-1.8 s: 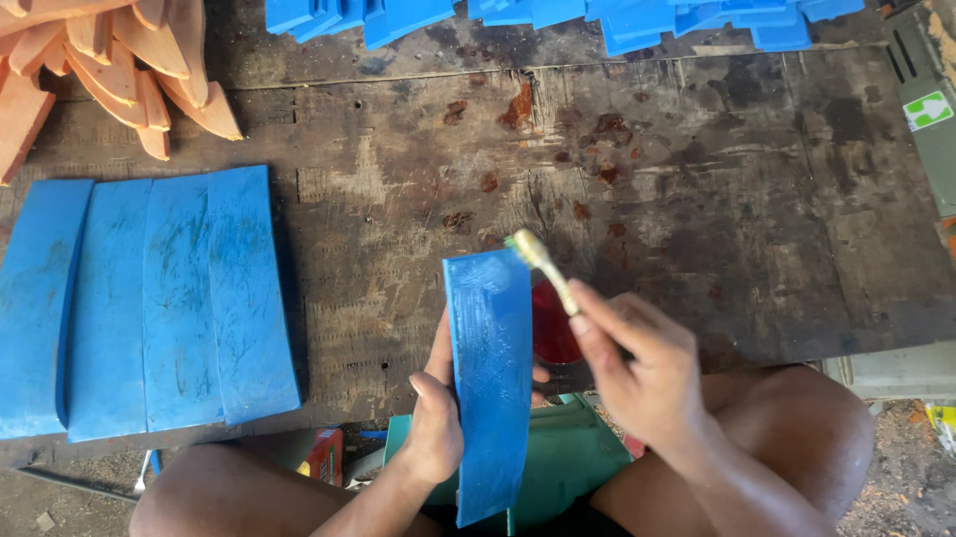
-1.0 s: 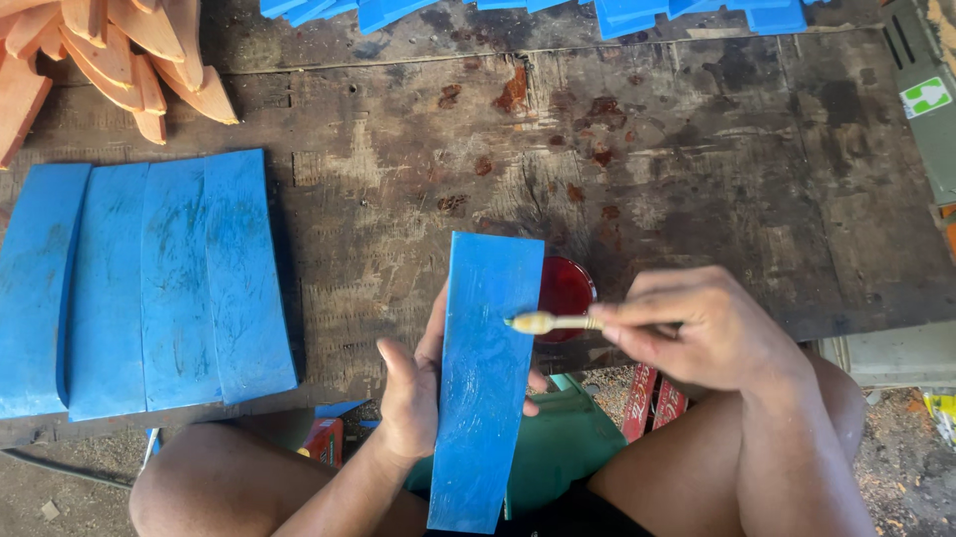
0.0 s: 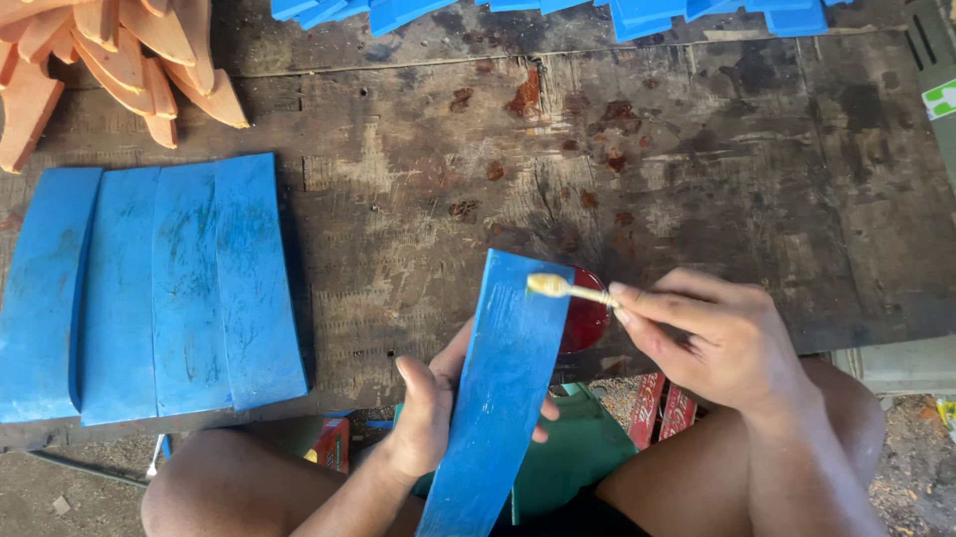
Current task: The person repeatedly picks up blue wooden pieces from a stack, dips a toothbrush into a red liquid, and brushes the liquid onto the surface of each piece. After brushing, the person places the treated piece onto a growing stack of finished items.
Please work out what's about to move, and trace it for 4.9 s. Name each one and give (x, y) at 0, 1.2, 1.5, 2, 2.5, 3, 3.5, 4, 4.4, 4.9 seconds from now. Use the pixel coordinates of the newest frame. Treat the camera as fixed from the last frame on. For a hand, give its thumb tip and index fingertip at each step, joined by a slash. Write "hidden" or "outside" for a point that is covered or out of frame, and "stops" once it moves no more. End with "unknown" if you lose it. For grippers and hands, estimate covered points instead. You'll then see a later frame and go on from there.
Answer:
cream and green toothbrush: (595, 295) (551, 337) (562, 349) (587, 313) (620, 285) (596, 295) (593, 321) (585, 340) (591, 302) (531, 363)
blue rectangular strip: (497, 394) (493, 388) (487, 389) (480, 380) (484, 388) (490, 386) stops
left hand: (397, 366)/(516, 312) (374, 336)/(520, 304) (368, 334)/(512, 307) (348, 328)/(497, 307) (359, 341)/(510, 323) (368, 361)/(506, 318) (356, 369)/(498, 315) (364, 368)/(506, 316) (372, 350)/(506, 304) (363, 335)/(506, 305)
right hand: (613, 324)/(602, 296) (577, 357)/(564, 340) (585, 364)/(566, 348) (621, 340)/(608, 315) (647, 304)/(641, 276) (630, 321)/(621, 287) (626, 348)/(613, 318) (628, 350)/(618, 318) (617, 332)/(612, 303) (562, 387)/(541, 365)

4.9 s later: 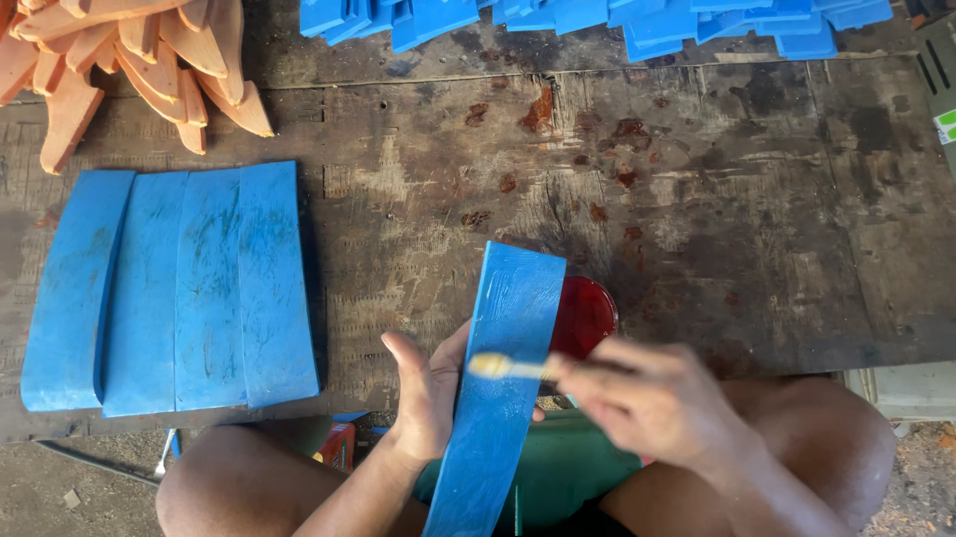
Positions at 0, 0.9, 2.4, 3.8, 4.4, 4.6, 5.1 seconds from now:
cream and green toothbrush: (538, 370) (564, 357) (463, 257) (377, 257) (340, 285) (339, 312) (339, 320)
blue rectangular strip: (497, 388) (481, 385) (313, 333) (356, 267) (325, 272) (330, 272) (326, 279)
blue rectangular strip: (276, 283) (276, 283) (276, 283) (276, 283) (276, 283) (276, 283) (259, 293)
left hand: (376, 336)/(514, 313) (363, 323)/(489, 304) (101, 478)/(157, 333) outside/(462, 516) outside/(443, 497) outside/(449, 502) outside/(443, 508)
right hand: (567, 394)/(547, 372) (595, 381)/(571, 359) (435, 314)/(435, 314) (359, 296)/(380, 266) (312, 369)/(341, 275) (319, 405)/(360, 291) (324, 414)/(354, 320)

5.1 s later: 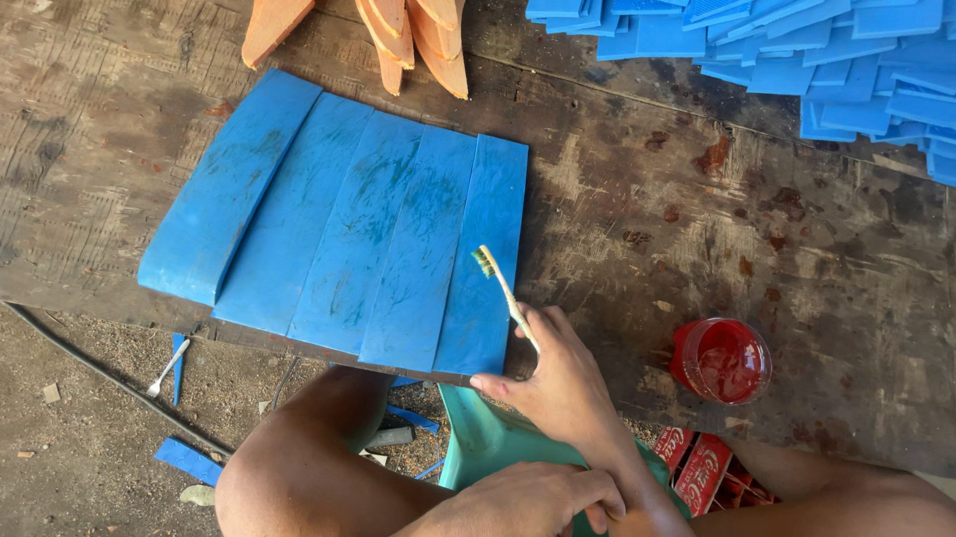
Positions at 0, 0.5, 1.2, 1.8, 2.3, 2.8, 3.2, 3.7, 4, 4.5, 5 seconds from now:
cream and green toothbrush: (511, 298) (522, 258) (513, 170) outside (932, 214) (841, 330) (782, 405) (761, 393) (779, 392) (744, 424) (755, 453)
blue rectangular strip: (485, 254) (478, 250) (456, 230) (438, 239) stops
blue rectangular strip: hidden hidden hidden hidden hidden hidden (640, 287) (686, 321) (681, 322) stops
blue rectangular strip: (418, 248) (412, 245) (388, 228) (373, 228) stops
blue rectangular strip: (356, 233) (347, 229) (326, 215) (308, 211) stops
blue rectangular strip: (293, 215) (285, 212) (260, 200) (245, 193) stops
curved blue rectangular strip: (229, 186) (221, 183) (192, 178) (176, 167) stops
left hand: outside/(610, 511) outside/(603, 505) (575, 529)/(608, 493) (625, 513)/(622, 499) (660, 475)/(663, 451) (644, 322)/(625, 322) (646, 287)/(614, 230) (648, 291)/(676, 282) (634, 286)/(678, 294) (634, 290)/(677, 290) (644, 291)/(677, 281)
right hand: (480, 386)/(519, 302) (484, 304)/(508, 268) (482, 205)/(498, 188) (911, 75)/(911, 120) unknown

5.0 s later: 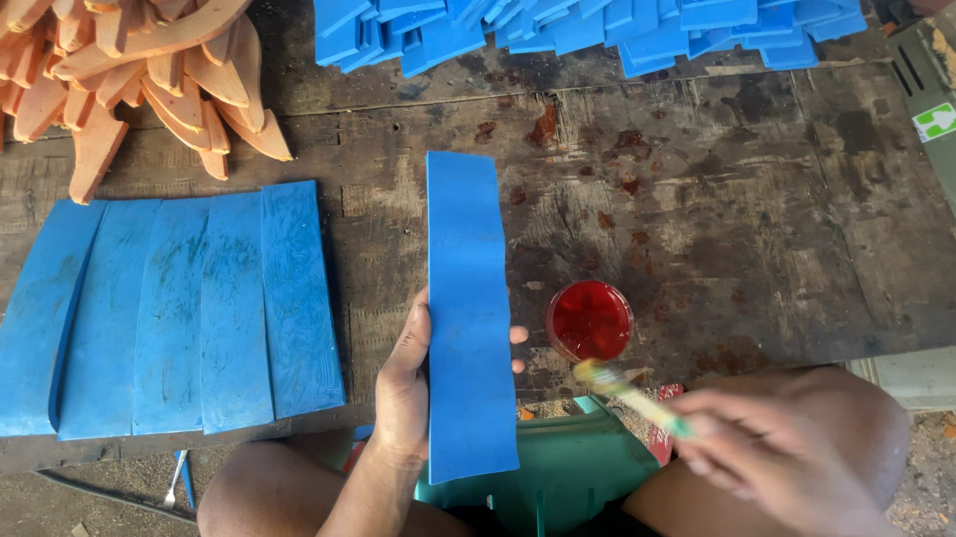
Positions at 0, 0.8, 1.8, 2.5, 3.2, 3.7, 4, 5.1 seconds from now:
cream and green toothbrush: (639, 401) (550, 351) (599, 335) (538, 377) (538, 371) (527, 429) (520, 429) (552, 341)
blue rectangular strip: (469, 316) (525, 327) (526, 330) (510, 306) (503, 302) (465, 297) (445, 294) (361, 291)
left hand: (414, 303)/(467, 277) (428, 313)/(532, 299) (422, 336)/(526, 302) (402, 311)/(509, 277) (377, 319)/(501, 269) (370, 318)/(492, 278) (368, 311)/(479, 276) (275, 343)/(401, 254)
right hand: (699, 429)/(671, 418) (588, 366)/(563, 341) (624, 354)/(606, 333) (577, 391)/(553, 371) (576, 394)/(551, 379) (567, 423)/(539, 410) (556, 427)/(537, 417) (564, 390)/(549, 350)

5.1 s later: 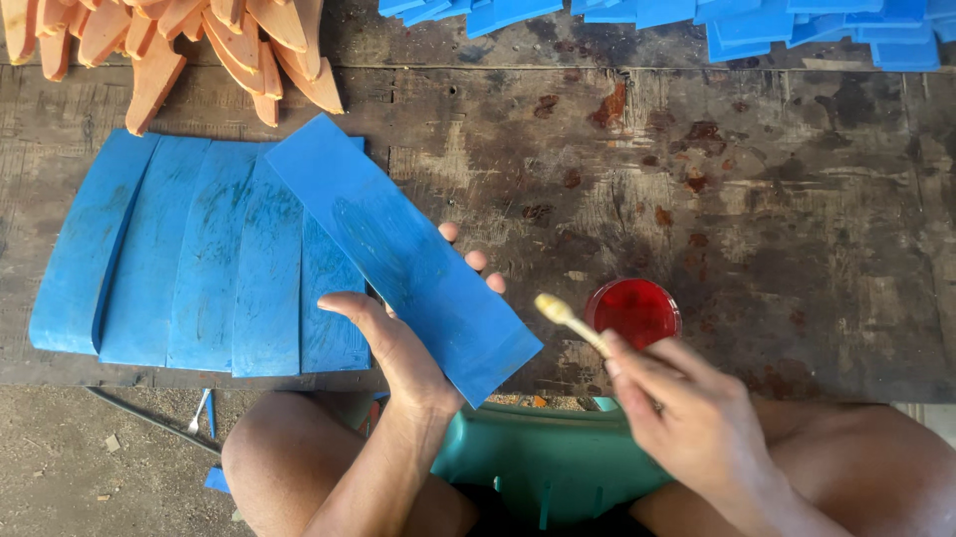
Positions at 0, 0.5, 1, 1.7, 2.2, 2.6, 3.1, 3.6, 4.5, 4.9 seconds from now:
cream and green toothbrush: (595, 339) (588, 352) (672, 342) (689, 346) (660, 406) (576, 390) (582, 394) (610, 362) (609, 382) (654, 307)
blue rectangular strip: (403, 260) (444, 261) (451, 264) (473, 273) (482, 283) (511, 291) (518, 291) (529, 294) (560, 313) (568, 323)
left hand: (313, 301)/(449, 226) (355, 301)/(478, 236) (363, 296)/(487, 243) (379, 286)/(498, 253) (384, 277)/(504, 258) (408, 285)/(524, 275) (413, 284)/(530, 275) (422, 289)/(534, 275) (452, 313)/(567, 304) (454, 311)/(574, 309)
right hand: (600, 392)/(591, 348) (612, 388)/(603, 349) (700, 364)/(695, 327) (719, 399)/(715, 356) (715, 434)/(689, 407) (625, 399)/(588, 372) (621, 402)/(589, 379) (644, 386)/(617, 365) (644, 387)/(619, 359) (673, 345)/(663, 311)

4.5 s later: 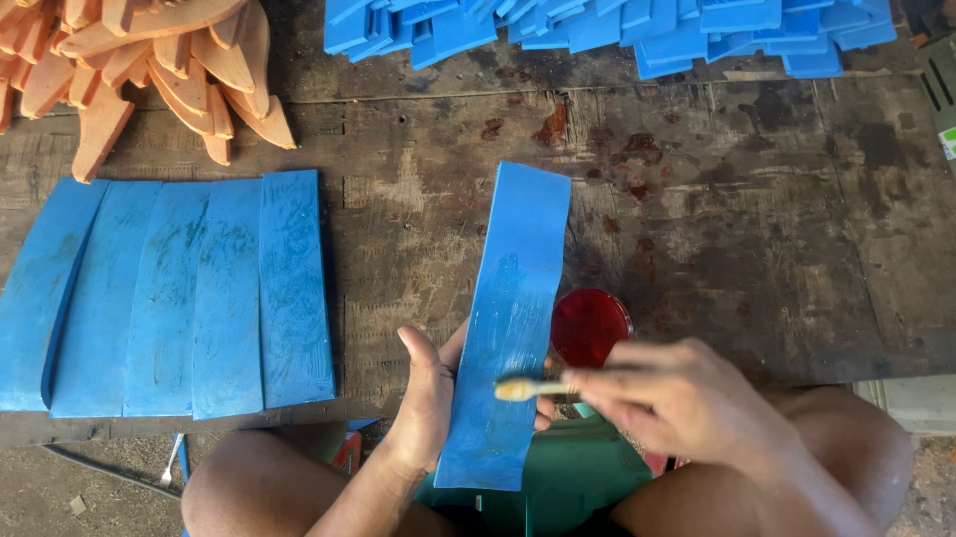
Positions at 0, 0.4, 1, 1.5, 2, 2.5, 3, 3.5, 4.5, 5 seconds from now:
cream and green toothbrush: (562, 388) (595, 311) (530, 432) (555, 464) (523, 414) (528, 381) (513, 392) (513, 425) (544, 383) (639, 323)
blue rectangular strip: (509, 325) (517, 334) (453, 321) (447, 311) (418, 301) (361, 302) (405, 307) (450, 315) (510, 345) (482, 327)
left hand: (402, 333)/(519, 316) (402, 332)/(524, 320) (345, 301)/(478, 298) (335, 301)/(476, 297) (313, 313)/(443, 283) (277, 341)/(401, 280) (303, 332)/(437, 288) (346, 331)/(483, 312) (394, 347)/(511, 311) (367, 333)/(491, 291)
right hand: (595, 390)/(569, 365) (617, 346)/(603, 314) (565, 438)/(541, 418) (584, 455)/(561, 440) (556, 442)/(528, 420) (551, 420)/(530, 378) (544, 423)/(519, 394) (555, 429)/(521, 413) (579, 386)/(550, 362) (676, 349)/(673, 320)

